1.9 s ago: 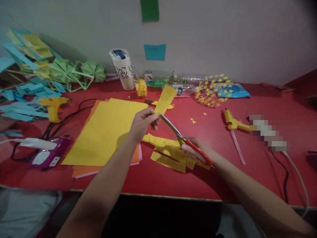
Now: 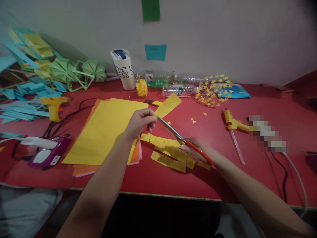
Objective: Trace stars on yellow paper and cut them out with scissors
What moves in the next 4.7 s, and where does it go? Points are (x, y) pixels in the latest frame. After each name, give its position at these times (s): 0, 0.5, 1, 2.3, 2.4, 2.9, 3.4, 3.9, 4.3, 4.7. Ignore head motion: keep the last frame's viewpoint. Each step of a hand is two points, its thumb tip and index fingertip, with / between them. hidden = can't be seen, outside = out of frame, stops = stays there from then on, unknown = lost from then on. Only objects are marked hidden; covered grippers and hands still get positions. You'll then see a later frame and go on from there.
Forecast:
yellow paper strip with traced stars: (167, 106) (167, 106) (160, 100) (160, 101) (160, 101) (163, 102) (172, 111) (172, 114) (171, 117) (171, 118)
left hand: (156, 118)/(152, 122) (156, 118)/(152, 123) (157, 117)/(155, 123) (161, 118)/(159, 125) (161, 118)/(159, 125) (160, 118)/(157, 124) (159, 115)/(157, 120) (160, 116)/(157, 121) stops

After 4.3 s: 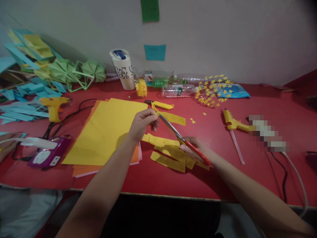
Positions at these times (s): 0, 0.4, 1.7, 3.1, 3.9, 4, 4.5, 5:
yellow paper strip with traced stars: (170, 118) (170, 118) (167, 122) (175, 110) stops

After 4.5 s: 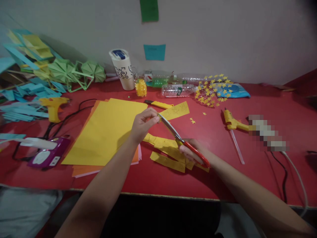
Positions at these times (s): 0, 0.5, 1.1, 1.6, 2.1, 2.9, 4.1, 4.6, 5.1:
red-handled scissors: (184, 142) (184, 142) (184, 138) (197, 125) (210, 120) (196, 127) (199, 129) (200, 126) (188, 135)
yellow paper strip with traced stars: (174, 111) (174, 110) (163, 118) (179, 131) (180, 123) (172, 128) (182, 135) (171, 121) (161, 110)
left hand: (159, 117)/(157, 124) (159, 117)/(158, 124) (160, 117)/(159, 124) (172, 129)/(168, 134) (169, 125)/(163, 121) (177, 130)/(173, 136) (184, 139)/(180, 141) (173, 124)/(170, 128) (162, 114)/(158, 116)
right hand: (174, 149)/(186, 152) (174, 148)/(184, 153) (174, 144)/(185, 149) (183, 131)/(189, 134) (194, 127)/(198, 131) (181, 132)/(186, 136) (183, 133)/(190, 138) (188, 131)/(193, 137) (179, 140)/(190, 143)

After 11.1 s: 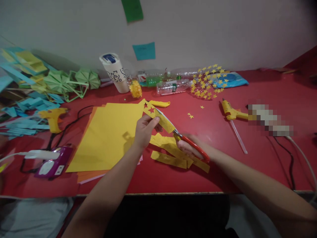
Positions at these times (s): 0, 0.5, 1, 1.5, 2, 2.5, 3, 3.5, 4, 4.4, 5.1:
yellow paper strip with traced stars: (158, 116) (158, 116) (159, 116) (159, 116) (158, 115) (154, 113) (156, 109) (154, 112) (155, 111) (156, 108) (149, 108)
left hand: (159, 118)/(158, 122) (160, 117)/(159, 124) (160, 117)/(160, 126) (160, 117)/(159, 125) (160, 118)/(158, 124) (154, 114)/(149, 121) (158, 114)/(155, 115) (156, 114)/(152, 116) (151, 112)/(153, 117) (161, 115)/(162, 124) (146, 114)/(146, 122)
right hand: (172, 145)/(184, 147) (172, 144)/(183, 148) (172, 143)/(183, 147) (172, 142)/(183, 147) (173, 142)/(184, 146) (172, 141)/(184, 146) (172, 141)/(186, 145) (172, 141)/(186, 144) (175, 138)/(185, 145) (178, 135)/(186, 145) (174, 144)/(185, 146)

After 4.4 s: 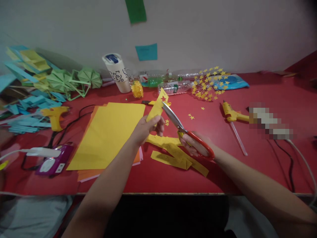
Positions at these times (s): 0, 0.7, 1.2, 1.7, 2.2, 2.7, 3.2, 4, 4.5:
yellow paper strip with traced stars: (158, 108) (150, 108) (154, 107) stops
left hand: (163, 115)/(163, 124) (147, 114)/(148, 121) (147, 114)/(147, 122) (148, 116)/(148, 123) (147, 115)/(147, 123) (146, 115)/(146, 124) (146, 115)/(146, 124) (149, 110)/(151, 115) (151, 111)/(147, 110)
right hand: (179, 135)/(186, 145) (175, 144)/(186, 147) (174, 144)/(185, 148) (175, 142)/(185, 147) (173, 144)/(185, 147) (172, 144)/(186, 147) (172, 144)/(187, 147) (174, 143)/(187, 146) (175, 142)/(189, 145)

